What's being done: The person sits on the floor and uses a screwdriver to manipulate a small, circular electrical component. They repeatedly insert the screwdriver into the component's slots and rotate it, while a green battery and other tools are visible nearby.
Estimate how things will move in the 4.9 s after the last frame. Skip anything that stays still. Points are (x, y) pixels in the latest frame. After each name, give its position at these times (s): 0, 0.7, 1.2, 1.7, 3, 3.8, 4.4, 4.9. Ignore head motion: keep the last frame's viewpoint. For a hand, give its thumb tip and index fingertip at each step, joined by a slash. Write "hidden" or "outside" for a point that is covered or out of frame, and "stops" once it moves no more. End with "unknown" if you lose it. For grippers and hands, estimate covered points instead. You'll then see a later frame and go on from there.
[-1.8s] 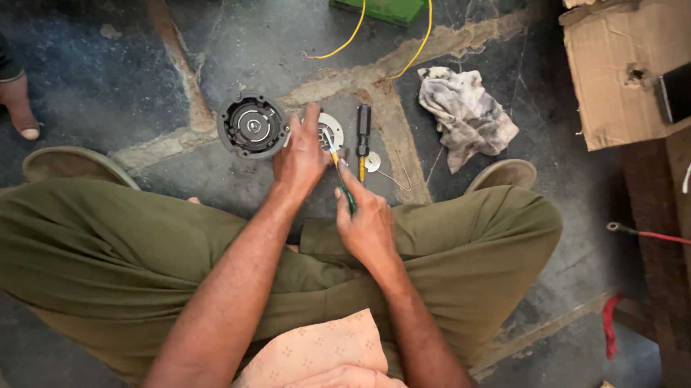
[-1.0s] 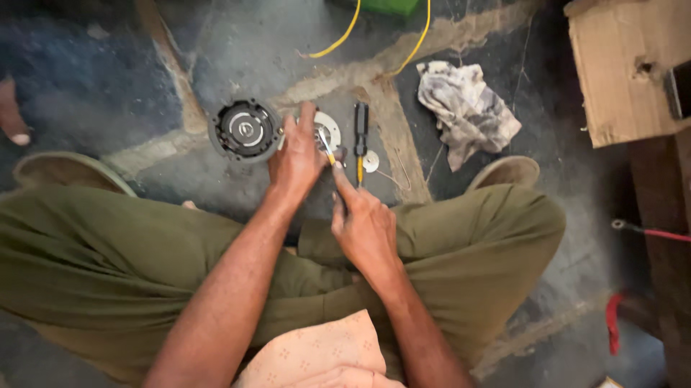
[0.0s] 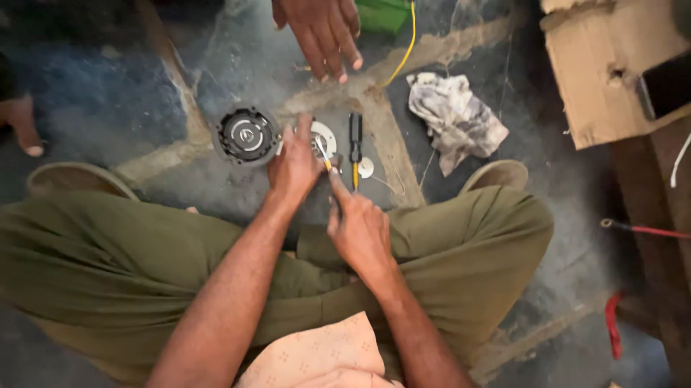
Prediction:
left hand: (332, 159)/(310, 117) (330, 158)/(305, 117) (336, 169)/(289, 122) (333, 176)/(295, 123) (341, 162)/(303, 128) (340, 160)/(305, 123) (342, 160)/(303, 122) (343, 162)/(303, 130)
right hand: (333, 203)/(332, 167) (331, 206)/(330, 172) (341, 197)/(355, 173) (338, 198)/(345, 173) (323, 198)/(320, 168) (326, 203)/(325, 170) stops

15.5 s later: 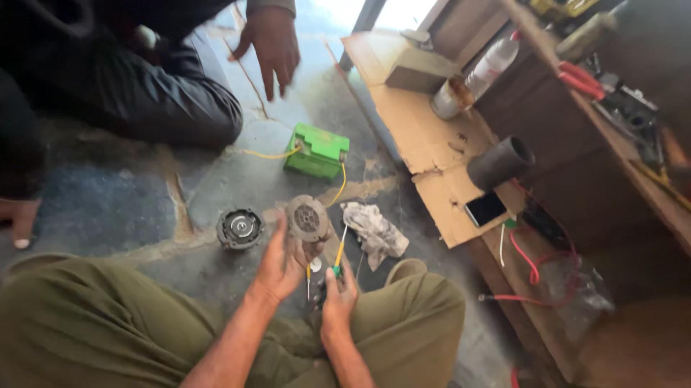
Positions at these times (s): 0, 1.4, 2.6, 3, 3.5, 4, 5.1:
green-handled screwdriver: (337, 267) (331, 243) (327, 245) (333, 239) (331, 239) (341, 241) (346, 237)
left hand: (279, 211)/(307, 204) (274, 202)/(295, 198) (273, 207)/(293, 202) (278, 210)/(298, 203) (282, 206)/(303, 204) (297, 201)/(310, 205) (293, 202)/(308, 208)
right hand: (328, 271)/(339, 255) (317, 239)/(319, 240) (312, 234)/(315, 222) (321, 226)/(326, 214) (318, 225)/(320, 218) (325, 224)/(317, 220) (325, 225)/(320, 225)

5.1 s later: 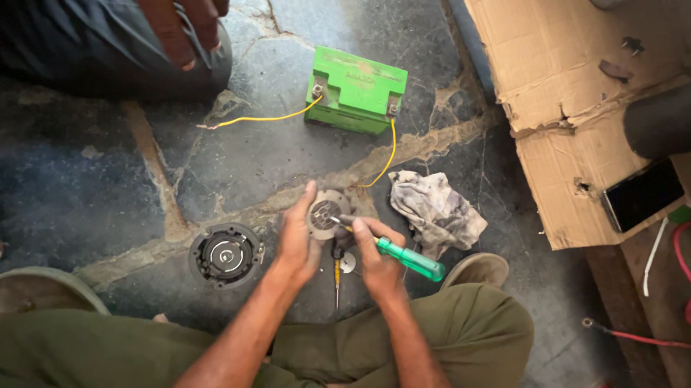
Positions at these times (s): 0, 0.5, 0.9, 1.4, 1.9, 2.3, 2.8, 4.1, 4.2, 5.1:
green-handled screwdriver: (383, 246) (348, 296) (332, 327) (337, 320) (323, 317) (325, 314) (325, 316) (354, 322) (362, 306) (365, 282)
round silver grille plate: (326, 213) (324, 222) (317, 242) (312, 241) (314, 236) (312, 234) (321, 238) (319, 235) (321, 236) (334, 250)
left hand: (309, 188)/(331, 194) (299, 202)/(327, 191) (292, 215)/(325, 215) (284, 220)/(313, 214) (283, 211)/(316, 208) (277, 211)/(316, 206) (284, 214)/(330, 215) (310, 220)/(322, 205) (314, 223)/(329, 210) (331, 234)/(349, 227)
right hand: (353, 226)/(347, 221) (328, 265)/(336, 243) (316, 297)/(324, 278) (323, 290)/(334, 267) (306, 287)/(311, 266) (306, 287)/(313, 264) (315, 304)/(315, 273) (339, 285)/(346, 259) (348, 275)/(361, 254) (336, 265)/(345, 246)

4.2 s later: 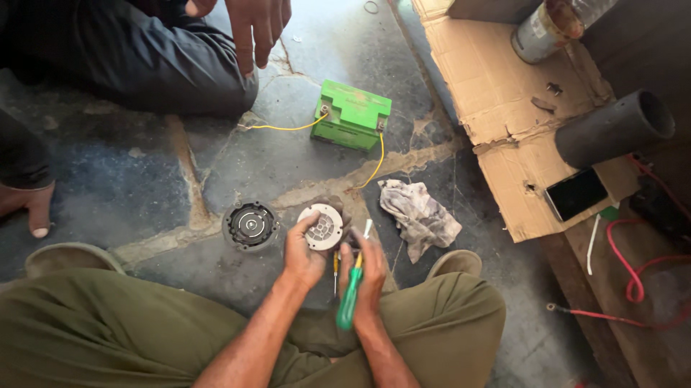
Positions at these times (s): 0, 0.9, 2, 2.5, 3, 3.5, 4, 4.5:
green-handled screwdriver: (356, 272) (358, 258) (361, 257) (360, 256) (359, 256) (362, 256) (358, 254) (359, 287)
round silver grille plate: (321, 226) (332, 233) (335, 232) (333, 232) (332, 231) (333, 234) (329, 233) (325, 226)
left hand: (316, 215)/(328, 205) (329, 222)/(344, 218) (329, 220)/(345, 218) (334, 223)/(344, 219) (330, 223)/(344, 218) (330, 223)/(342, 220) (327, 223)/(334, 218) (307, 209)/(327, 205)
right hand: (345, 247)/(355, 230) (335, 243)/(341, 230) (336, 242)/(345, 232) (338, 243)/(346, 234) (335, 243)/(346, 232) (337, 245)/(347, 232) (333, 244)/(341, 234) (345, 263)/(361, 237)

